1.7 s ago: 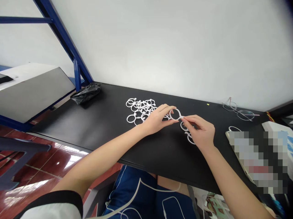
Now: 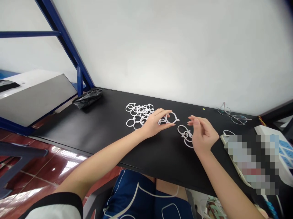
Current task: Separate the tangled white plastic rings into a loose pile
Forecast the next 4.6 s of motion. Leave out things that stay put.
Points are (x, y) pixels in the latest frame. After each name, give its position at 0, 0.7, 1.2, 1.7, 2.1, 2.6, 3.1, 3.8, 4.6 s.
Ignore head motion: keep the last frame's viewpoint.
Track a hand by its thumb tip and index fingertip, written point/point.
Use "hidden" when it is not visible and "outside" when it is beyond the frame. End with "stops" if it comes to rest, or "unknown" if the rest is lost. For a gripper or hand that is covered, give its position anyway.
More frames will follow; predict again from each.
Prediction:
white plastic ring: (171, 117) (169, 120) (166, 123) (168, 125) (168, 125) hidden hidden hidden hidden
white plastic ring: (182, 129) (182, 129) (182, 129) (179, 129) (180, 125) (179, 122) (179, 123) (177, 124) (174, 121)
white plastic ring: (187, 135) (187, 135) (187, 135) (187, 135) (187, 135) (177, 130) (178, 133) (178, 133) (176, 130)
white plastic ring: (189, 142) (189, 142) (189, 142) (189, 142) (189, 142) (178, 135) (175, 137) (175, 138) (172, 132)
left hand: (174, 124)/(174, 112) (171, 125)/(170, 116) (168, 128)/(166, 119) (170, 131)/(168, 119) (174, 133)/(176, 123) (177, 133)/(179, 119) (177, 131)/(179, 118) (178, 134)/(180, 119) (177, 130)/(179, 115)
right hand: (195, 120)/(190, 118) (192, 118)/(191, 115) (183, 126)/(182, 120) (183, 126)/(182, 122) (183, 123)/(184, 120) (183, 121)/(185, 118) (182, 122)/(184, 120) (180, 124)/(180, 123) (174, 129)/(171, 122)

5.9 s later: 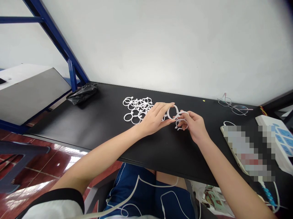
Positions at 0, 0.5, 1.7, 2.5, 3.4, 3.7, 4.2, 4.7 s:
white plastic ring: (173, 112) (173, 113) (172, 114) (172, 111) (172, 112) (171, 113) (169, 111) (159, 110)
left hand: (175, 120)/(178, 104) (176, 121)/(178, 105) (175, 122)/(178, 105) (174, 118)/(175, 106) (174, 117)/(173, 110) (174, 117)/(172, 111) (172, 118)/(171, 109) (162, 112)/(159, 107)
right hand: (179, 111)/(182, 117) (179, 116)/(181, 120) (177, 120)/(179, 115) (180, 117)/(180, 114) (182, 117)/(180, 116) (181, 117)/(180, 116) (188, 113)/(186, 110) (184, 112)/(186, 109)

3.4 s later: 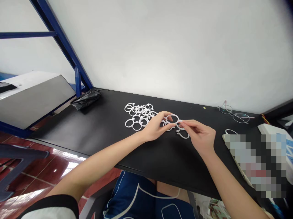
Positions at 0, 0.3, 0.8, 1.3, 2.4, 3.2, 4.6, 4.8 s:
white plastic ring: (172, 119) (172, 120) (170, 118) (160, 117) hidden hidden hidden hidden
white plastic ring: (181, 125) (181, 125) (181, 125) (181, 125) (182, 128) (182, 127) (170, 128) (169, 131)
left hand: (175, 125)/(173, 117) (174, 124)/(172, 118) (173, 125)/(171, 116) (162, 118)/(159, 114) (165, 116)/(162, 113) (166, 120)/(165, 122) (168, 122)/(170, 122) (165, 120)/(168, 121)
right hand: (182, 124)/(181, 123) (182, 125)/(180, 123) (188, 121)/(187, 117) (184, 120)/(186, 116) (176, 127)/(179, 119) (178, 127)/(180, 120) (171, 131)/(168, 132) (165, 134)/(162, 135)

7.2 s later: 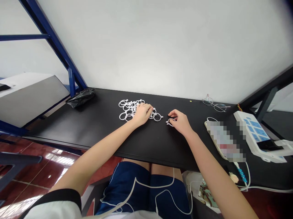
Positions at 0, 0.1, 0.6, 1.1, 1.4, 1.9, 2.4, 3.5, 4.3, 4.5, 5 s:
white plastic ring: (171, 122) (169, 122) (167, 120) (170, 119) (171, 119) (169, 115) (166, 115) (159, 113) (156, 113) (156, 114) (158, 115)
left hand: (153, 108)/(152, 113) (153, 109)/(152, 113) (153, 109)/(154, 113) (155, 111)/(156, 113) (157, 112)/(158, 114) (166, 121)/(165, 117) (165, 118)/(164, 116) (160, 114)/(159, 112) (159, 111)/(158, 113) (159, 110)/(158, 114) (162, 112)/(161, 116)
right hand: (172, 120)/(169, 117) (172, 119)/(169, 117) (170, 118)/(170, 115) (173, 117)/(170, 115) (174, 118)/(171, 116) (170, 114)/(171, 113) (165, 114)/(167, 112) (165, 114)/(165, 113) (162, 115)/(163, 122) (162, 116)/(164, 123) (165, 118)/(166, 124)

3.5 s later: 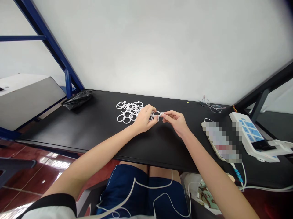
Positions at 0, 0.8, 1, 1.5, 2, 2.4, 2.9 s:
white plastic ring: (157, 114) (154, 114) (154, 115) (155, 116) (155, 115) (150, 107) (150, 107)
left hand: (157, 116)/(157, 114) (157, 112)/(156, 114) (156, 112)/(156, 115) (159, 114)/(158, 118) (160, 118)/(158, 116) (146, 105)/(142, 101) (129, 122)/(129, 103)
right hand: (162, 115)/(163, 115) (160, 117)/(161, 123) (160, 118)/(161, 125) (163, 119)/(163, 126) (163, 117)/(162, 125) (168, 113)/(164, 117) (150, 121)/(151, 110)

